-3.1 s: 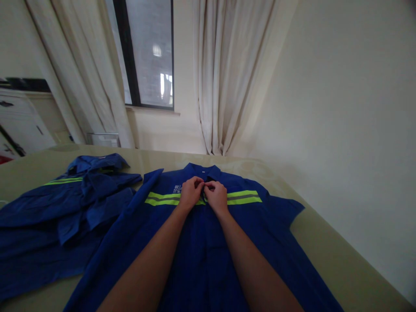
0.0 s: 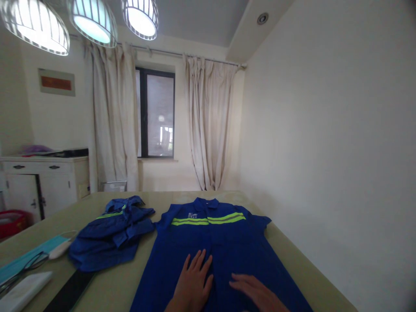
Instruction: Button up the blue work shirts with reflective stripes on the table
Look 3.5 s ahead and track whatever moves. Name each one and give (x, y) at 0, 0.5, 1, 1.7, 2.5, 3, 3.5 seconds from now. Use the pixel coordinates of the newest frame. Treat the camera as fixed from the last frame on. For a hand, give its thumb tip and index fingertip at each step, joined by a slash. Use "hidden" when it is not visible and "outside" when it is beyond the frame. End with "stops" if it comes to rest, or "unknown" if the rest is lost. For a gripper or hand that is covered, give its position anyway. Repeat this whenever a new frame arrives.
blue work shirt with reflective stripes: (212, 251) (212, 251) (212, 251) (202, 240) (200, 254) stops
left hand: (213, 275)/(213, 257) (207, 260)/(210, 248) (185, 225)/(187, 216) (169, 215)/(170, 212) (157, 240)/(163, 229) (152, 221)/(146, 222) (159, 222)/(155, 221)

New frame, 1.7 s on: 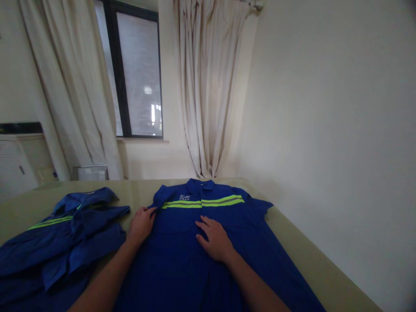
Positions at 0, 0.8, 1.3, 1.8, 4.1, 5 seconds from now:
blue work shirt with reflective stripes: (198, 238) (196, 280) (198, 275) (200, 270) (202, 253) (203, 287)
left hand: (153, 213)/(155, 208) (129, 261)/(140, 238) (123, 228)/(115, 227) (136, 225)/(132, 224) (130, 265)/(129, 239) (75, 306)/(68, 289)
right hand: (197, 236)/(195, 222) (199, 280)/(195, 256) (200, 283)/(195, 258) (198, 283)/(194, 259) (272, 238)/(265, 220) (283, 295)/(283, 296)

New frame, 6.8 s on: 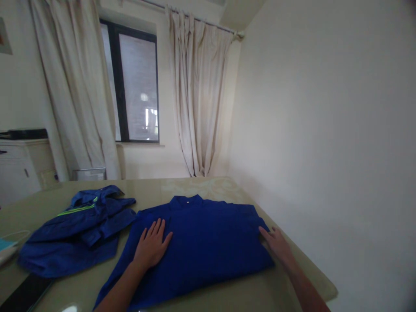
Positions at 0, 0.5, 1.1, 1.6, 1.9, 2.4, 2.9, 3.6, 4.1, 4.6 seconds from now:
blue work shirt with reflective stripes: (195, 244) (190, 242) (190, 242) (187, 249) (190, 268) (198, 264) (221, 254) (235, 245) (234, 255) (228, 230)
left hand: (172, 235)/(164, 221) (168, 233)/(163, 220) (169, 233)/(163, 220) (169, 237)/(161, 224) (143, 282)/(146, 255) (122, 290)/(129, 271) (198, 259)/(191, 225) (243, 281)/(248, 260) unknown
right hand: (260, 227)/(266, 227) (231, 227)/(224, 209) (217, 216)/(220, 206) (218, 226)/(220, 215) (226, 246)/(224, 228) (124, 300)/(135, 262) (216, 217)/(209, 209) (246, 259)/(240, 243) (242, 267)/(240, 250) (215, 245)/(212, 229)

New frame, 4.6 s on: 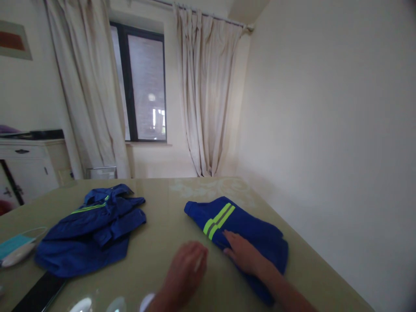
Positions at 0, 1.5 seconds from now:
blue work shirt with reflective stripes: (242, 236) (243, 197)
blue work shirt with reflective stripes: (91, 231) (122, 228)
right hand: (228, 251)/(224, 233) (229, 225)/(229, 214)

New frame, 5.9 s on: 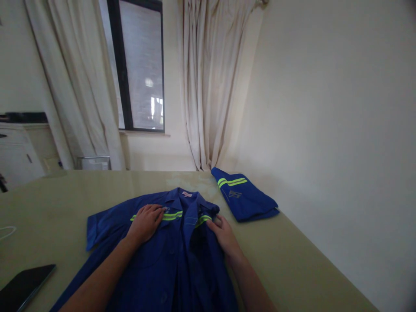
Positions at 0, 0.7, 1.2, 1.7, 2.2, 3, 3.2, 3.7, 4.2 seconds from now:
blue work shirt with reflective stripes: (162, 251) (161, 251) (158, 248) (163, 245) (168, 241) (163, 237) (159, 239) (164, 241) (170, 237)
left hand: (164, 213)/(167, 211) (183, 213)/(184, 214) (174, 211)/(175, 203) (179, 212)/(180, 200) (180, 199)/(182, 198) (194, 210)/(198, 208) (190, 245)/(197, 244) (180, 245)/(183, 227) (175, 219)/(177, 217)

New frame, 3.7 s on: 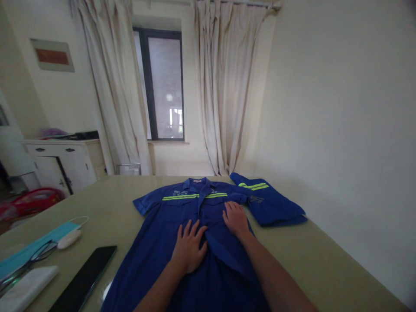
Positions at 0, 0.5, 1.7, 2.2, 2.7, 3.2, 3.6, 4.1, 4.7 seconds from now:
blue work shirt with reflective stripes: (192, 238) (197, 235) (198, 233) stops
left hand: (206, 243)/(208, 228) (200, 219)/(202, 218) (203, 246)/(204, 250) (200, 242)/(205, 234) (206, 251)/(217, 251) (206, 251)/(212, 248) (205, 253)/(211, 252) (205, 253)/(214, 240) (209, 253)/(216, 238)
right hand: (224, 212)/(222, 206) (217, 256)/(214, 234) (236, 251)/(223, 239) (223, 235)/(225, 235) (220, 246)/(218, 248) (221, 252)/(217, 250) (221, 252)/(216, 251) (221, 251)/(217, 249) (220, 251)/(215, 247)

